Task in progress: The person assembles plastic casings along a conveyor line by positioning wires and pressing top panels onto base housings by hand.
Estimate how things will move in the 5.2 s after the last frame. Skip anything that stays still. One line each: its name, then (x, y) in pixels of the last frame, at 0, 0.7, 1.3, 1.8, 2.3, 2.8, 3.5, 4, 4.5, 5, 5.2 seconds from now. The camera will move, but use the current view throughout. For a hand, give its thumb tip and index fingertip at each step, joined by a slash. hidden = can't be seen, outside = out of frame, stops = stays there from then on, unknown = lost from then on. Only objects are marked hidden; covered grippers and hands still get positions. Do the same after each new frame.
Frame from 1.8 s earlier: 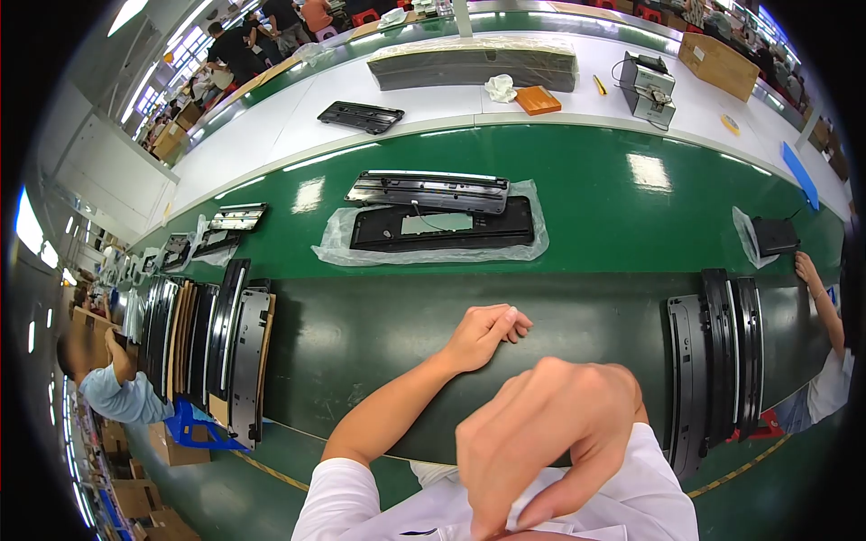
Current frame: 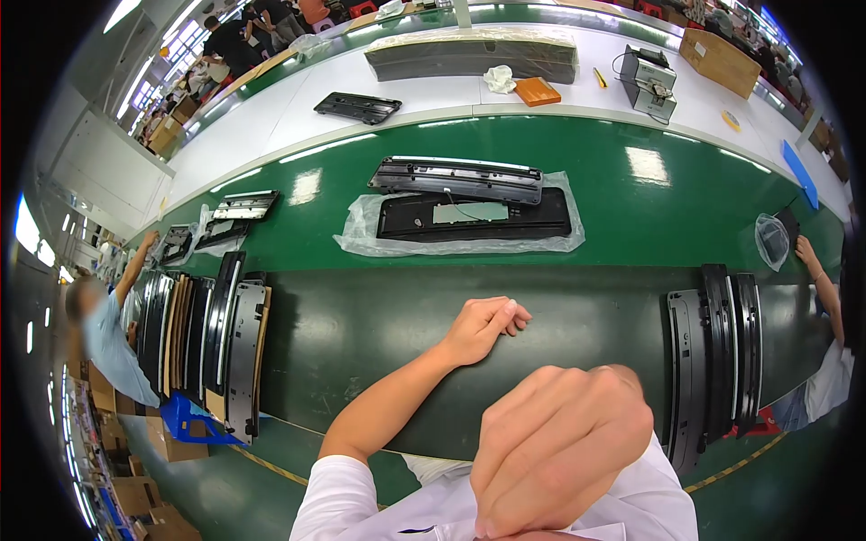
black plastic top panel: (457, 179) (461, 176) (488, 136) (473, 201) (294, 170) (300, 176) (280, 187) (285, 183) (290, 179) (297, 174) (307, 173)
black plastic base housing: (474, 218) (474, 218) (474, 218) (474, 218) (518, 212) (465, 210) (458, 224) (442, 231) (450, 231) (469, 227) (472, 228)
clear plastic bag: (460, 246) (460, 246) (460, 246) (460, 246) (460, 246) (421, 245) (421, 264) (403, 207) stops
left hand: (511, 302)/(525, 319) (375, 221)/(379, 219) (377, 239)/(376, 231) (454, 218)/(460, 154) (343, 187)/(325, 158) (331, 190)/(314, 170) (310, 193)/(285, 178) (315, 191)/(284, 175) (322, 189)/(293, 170) (331, 186)/(305, 167) (344, 186)/(311, 164)
right hand: (510, 517)/(498, 513) (537, 197)/(531, 163) (538, 165)/(551, 139) (556, 193)/(519, 237) (610, 201)/(625, 178) (558, 210)/(548, 196) (546, 224)/(542, 206) (508, 232)/(497, 227) (509, 220)/(511, 220) (544, 208)/(544, 206) (539, 210)/(541, 207)

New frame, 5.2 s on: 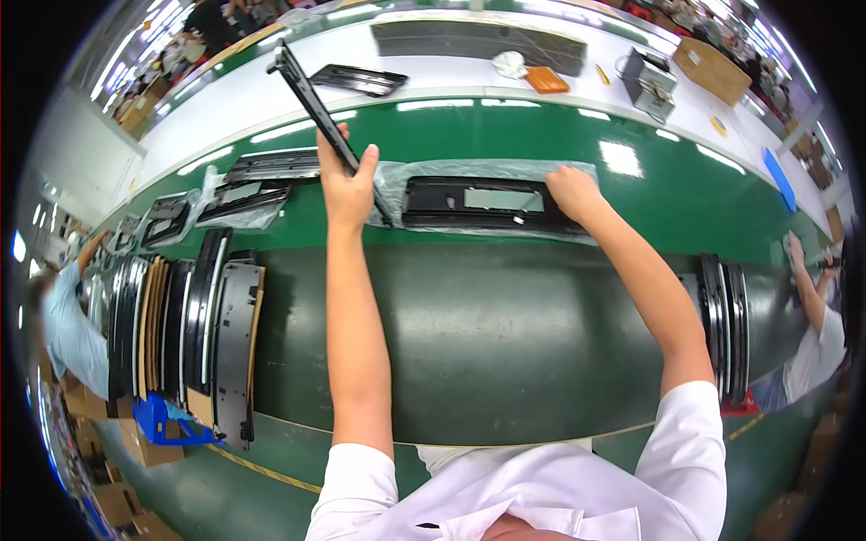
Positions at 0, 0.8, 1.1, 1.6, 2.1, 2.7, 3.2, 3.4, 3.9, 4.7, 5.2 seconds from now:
black plastic top panel: (330, 131) (652, 126) (680, 153) (660, 170) (655, 197) (645, 209) (640, 199) (632, 194) (633, 192) (622, 211) (611, 209)
black plastic base housing: (498, 204) (546, 205) (546, 205) (546, 205) (546, 205) (546, 205) (582, 206) (586, 201) (597, 197) (607, 227) (607, 227)
left hand: (373, 149)/(334, 122) (492, 160)/(494, 101) (507, 170)/(533, 120) (523, 180)/(548, 138) (542, 216)/(549, 173) (568, 227)/(573, 179) (522, 195)/(513, 173) (528, 180)/(519, 167) (539, 177)/(529, 168) (496, 246)/(486, 208) (493, 241)/(483, 217)
right hand: (559, 192)/(560, 189) (591, 157)/(587, 151) (598, 159)/(595, 148) (610, 177)/(610, 164) (618, 190)/(614, 177) (630, 203)/(632, 198) (636, 196)/(630, 194) (639, 192)/(633, 194) (650, 193)/(647, 202) (607, 185)/(606, 175) (560, 204)/(567, 175)

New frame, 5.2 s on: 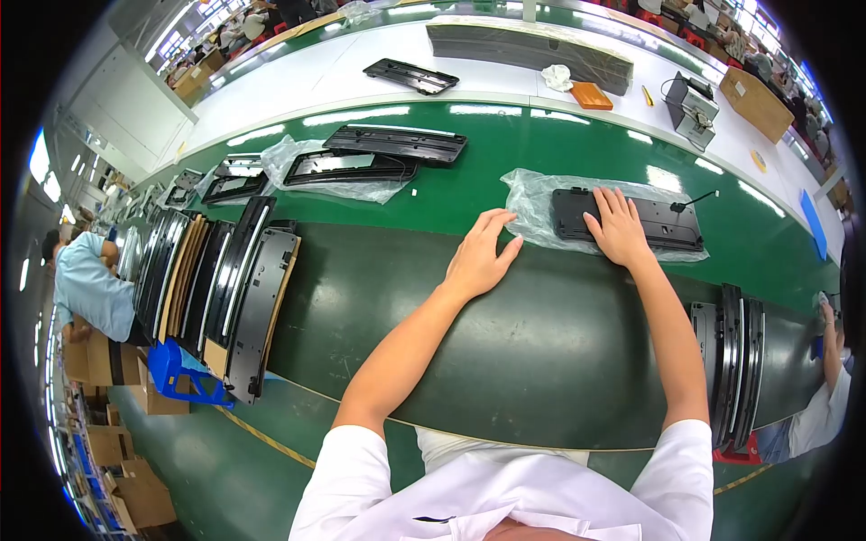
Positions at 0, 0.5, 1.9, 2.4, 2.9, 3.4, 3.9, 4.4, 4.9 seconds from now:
black plastic top panel: (629, 219) (692, 227) stops
black plastic top panel: (396, 142) (388, 142) (229, 165) (256, 160) (284, 156) (297, 149) (312, 142) (378, 121) (525, 80)
black plastic base housing: (349, 166) (349, 166) (365, 167) (442, 186) (463, 185) (475, 187) (484, 186) (523, 193) (523, 193)
clear plastic bag: (348, 191) (348, 191) (376, 192) (450, 216) (462, 215) (487, 227) stops
left hand: (518, 241)/(512, 217) (502, 229)/(502, 215) (274, 169)/(242, 159) (299, 166)/(276, 146) (327, 173)/(309, 150) (339, 170)/(322, 145) (357, 170)/(336, 143) (404, 174)/(380, 136) (506, 118)/(496, 71)
right hand: (589, 216)/(600, 189) (472, 162)/(450, 139) (443, 163)/(450, 175) (541, 175)/(531, 178) (557, 194)/(552, 195) (547, 196)/(557, 195) (553, 179)/(553, 170) (583, 162)/(573, 157) (572, 151)/(571, 133)

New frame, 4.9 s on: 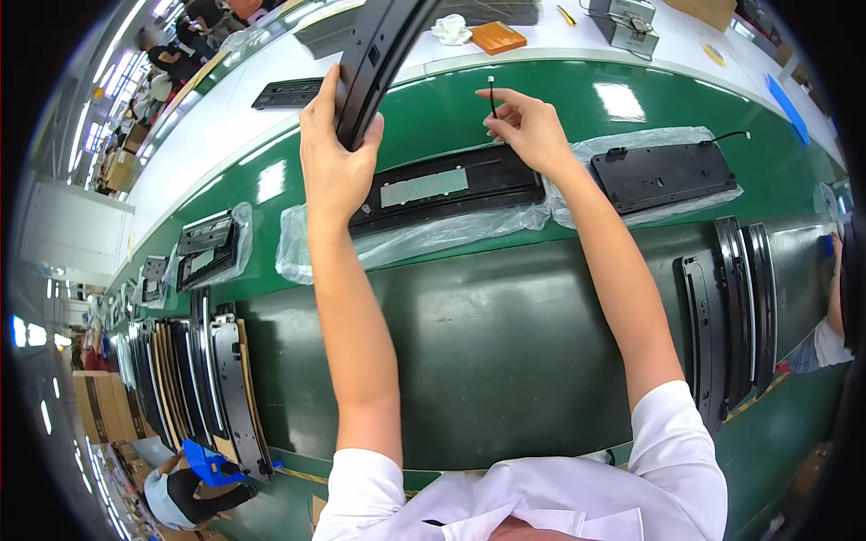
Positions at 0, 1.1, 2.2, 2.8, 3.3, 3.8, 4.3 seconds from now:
black plastic top panel: (375, 65) (438, 159) (456, 164) (461, 157) (473, 158) (507, 173) (520, 178)
black plastic base housing: (440, 189) (440, 189) (440, 189) (458, 175) (470, 176) (506, 212) (506, 212)
left hand: (377, 121)/(339, 69) (408, 194)/(412, 141) (400, 190)/(381, 150) (380, 176)/(364, 158) (392, 182)/(381, 170) (386, 206)/(381, 191) (339, 249)/(342, 238)
right hand: (487, 120)/(481, 97) (518, 145)/(525, 133) (554, 152)/(555, 140) (564, 137)/(572, 144) (569, 137)/(580, 143) (609, 154)/(611, 142) (473, 190)/(484, 149)

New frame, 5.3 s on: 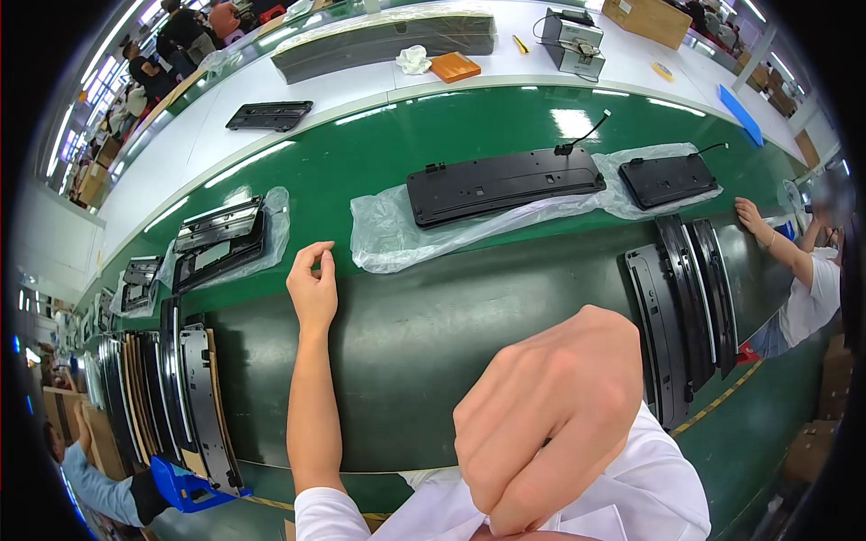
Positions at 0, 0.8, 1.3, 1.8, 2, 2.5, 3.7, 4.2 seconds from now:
right hand: (517, 524)/(514, 508) (509, 533)/(518, 515) (499, 538)/(498, 531) outside outside outside outside outside

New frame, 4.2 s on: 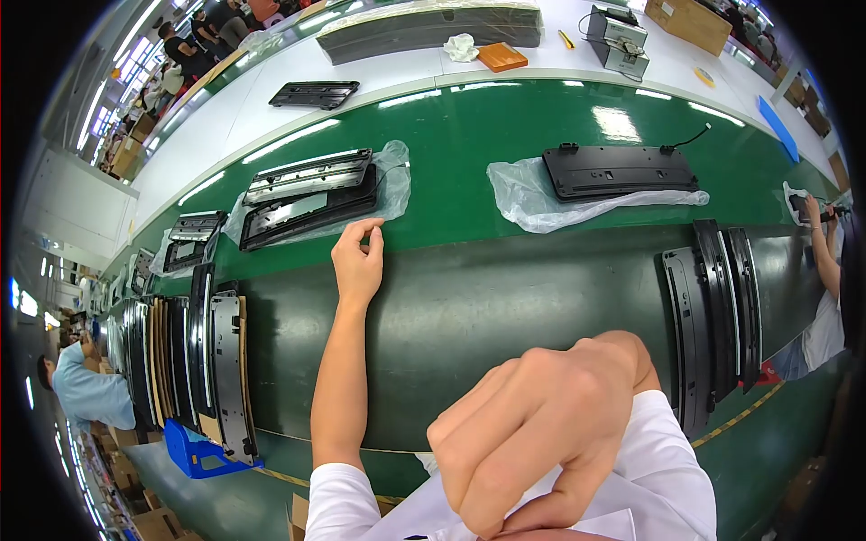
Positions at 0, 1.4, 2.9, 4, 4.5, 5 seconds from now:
left hand: (376, 228)/(381, 221) (373, 229)/(377, 223) (369, 230)/(374, 224) (361, 232)/(367, 226) stops
right hand: (508, 526)/(491, 523) (491, 529)/(477, 520) (468, 528)/(463, 527) (443, 534)/(442, 531) outside outside

